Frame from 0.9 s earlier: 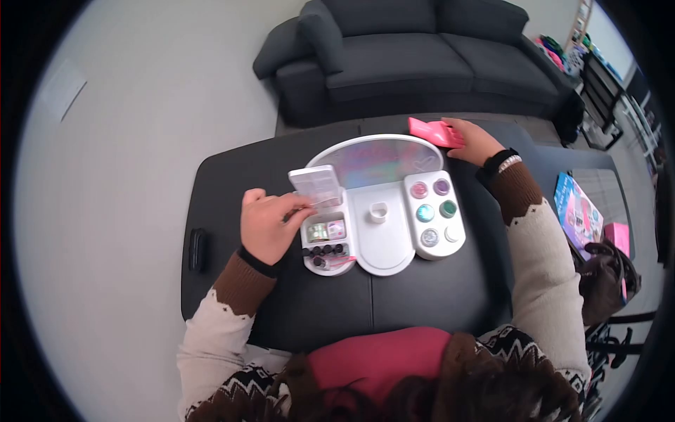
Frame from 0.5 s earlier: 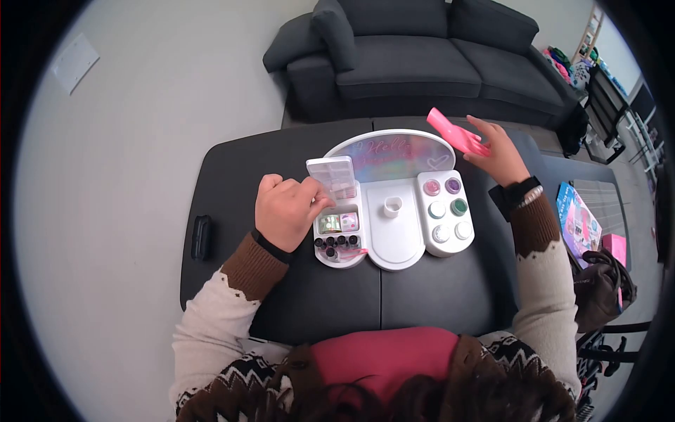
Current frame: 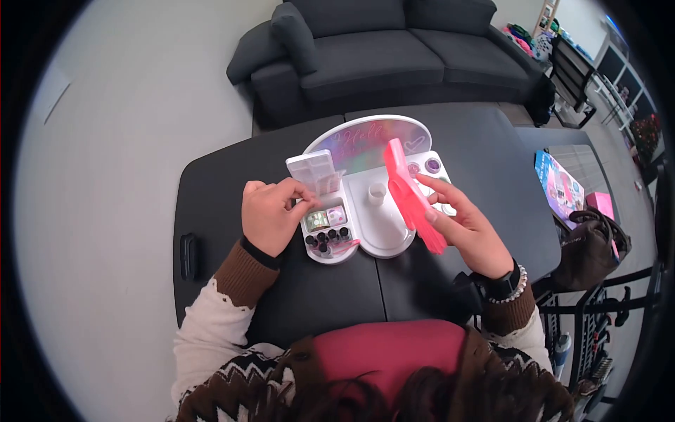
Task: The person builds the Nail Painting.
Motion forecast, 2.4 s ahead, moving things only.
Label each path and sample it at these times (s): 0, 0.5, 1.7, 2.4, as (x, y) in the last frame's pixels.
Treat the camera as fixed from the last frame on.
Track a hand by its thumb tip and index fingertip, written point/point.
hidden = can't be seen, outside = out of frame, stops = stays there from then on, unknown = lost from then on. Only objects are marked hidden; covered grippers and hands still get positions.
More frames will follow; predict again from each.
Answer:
pink plastic practice hand: (409, 197) (376, 192) (382, 201) (382, 201)
left hand: (314, 202)/(304, 199) (283, 193)/(280, 188) (281, 211)/(286, 197) (235, 228)/(256, 244)
right hand: (428, 212)/(419, 177) (376, 222)/(389, 187) (414, 178)/(418, 145) (494, 160)/(490, 178)

